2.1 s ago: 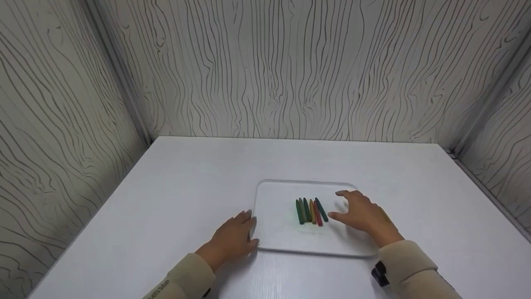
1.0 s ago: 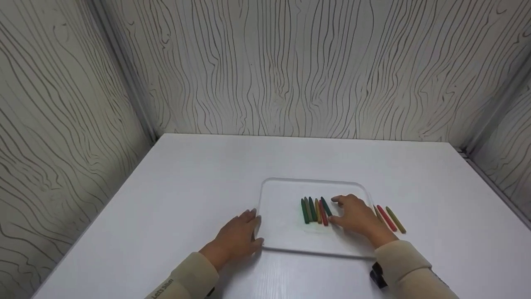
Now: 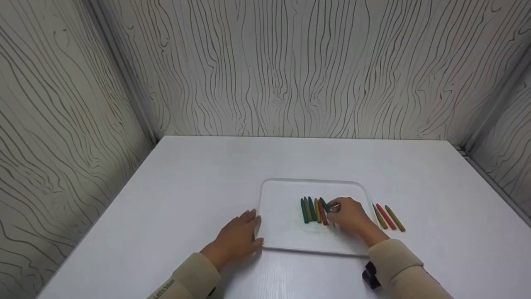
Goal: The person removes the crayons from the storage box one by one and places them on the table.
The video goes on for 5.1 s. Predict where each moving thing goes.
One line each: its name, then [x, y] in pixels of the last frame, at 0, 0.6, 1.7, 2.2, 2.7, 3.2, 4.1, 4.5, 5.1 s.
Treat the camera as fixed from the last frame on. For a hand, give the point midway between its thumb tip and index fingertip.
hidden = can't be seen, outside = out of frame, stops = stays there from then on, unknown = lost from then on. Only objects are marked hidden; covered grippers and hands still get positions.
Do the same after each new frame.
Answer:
dark green crayon: [326, 206] [328, 204] [369, 200] [391, 204] [398, 211] [400, 218] [403, 222] stops
right hand: [334, 218] [338, 215] [380, 212] [402, 219] [411, 225] [413, 230] [415, 227] [417, 221] [417, 213]

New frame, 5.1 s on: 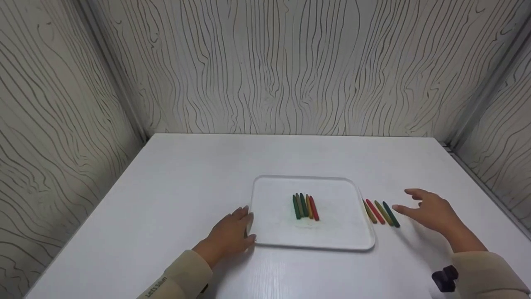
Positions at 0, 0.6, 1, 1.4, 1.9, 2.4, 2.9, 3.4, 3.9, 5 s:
right hand: [405, 207] [388, 199] [374, 198] [359, 196] [342, 201] [331, 206] [326, 210] [323, 214] stops

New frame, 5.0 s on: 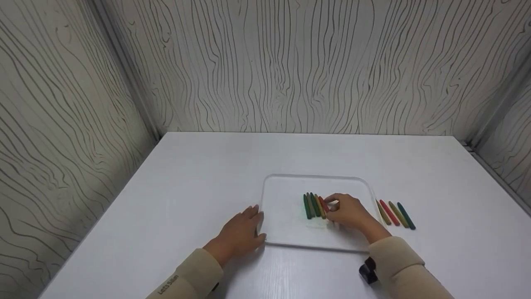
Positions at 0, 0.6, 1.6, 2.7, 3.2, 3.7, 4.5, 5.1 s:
red crayon: [324, 206] [337, 199] [386, 201] [412, 214] [413, 215] stops
right hand: [333, 216] [345, 208] [395, 211] [421, 224] [423, 225] [424, 220] [424, 206] [409, 197]

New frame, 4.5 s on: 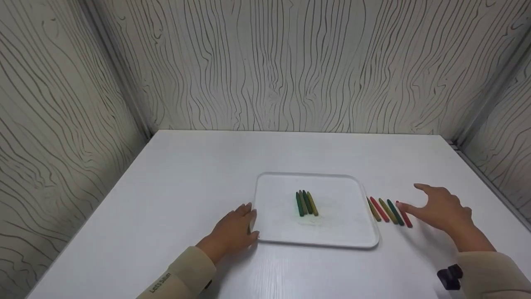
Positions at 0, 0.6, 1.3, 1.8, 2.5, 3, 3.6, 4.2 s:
right hand: [413, 202] [398, 194] [371, 194] [350, 197] [330, 204] [323, 210] stops

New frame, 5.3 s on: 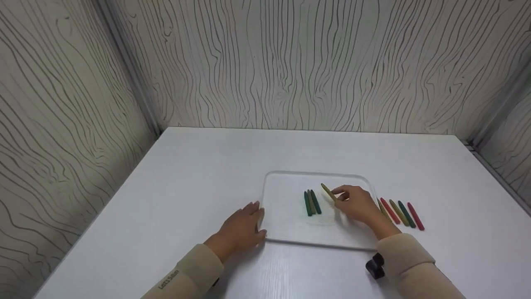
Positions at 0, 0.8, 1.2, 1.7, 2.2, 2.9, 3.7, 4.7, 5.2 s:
yellow crayon: [329, 193] [360, 187] [380, 190] [405, 195] [421, 203] [421, 215] stops
right hand: [340, 206] [370, 200] [390, 202] [416, 210] [433, 218] [432, 224] [433, 225] [434, 207] [418, 198]

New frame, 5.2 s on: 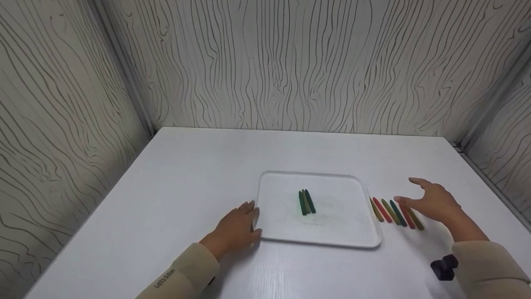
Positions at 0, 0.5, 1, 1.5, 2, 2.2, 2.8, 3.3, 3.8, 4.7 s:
dark green crayon: [310, 201] [310, 201] [310, 201] [310, 201] [310, 201] [310, 201] [310, 201] [310, 200] [310, 199] [327, 192]
right hand: [409, 197] [386, 192] [367, 191] [344, 194] [329, 200] [326, 203] [321, 209] [318, 211] [317, 212] [338, 206]

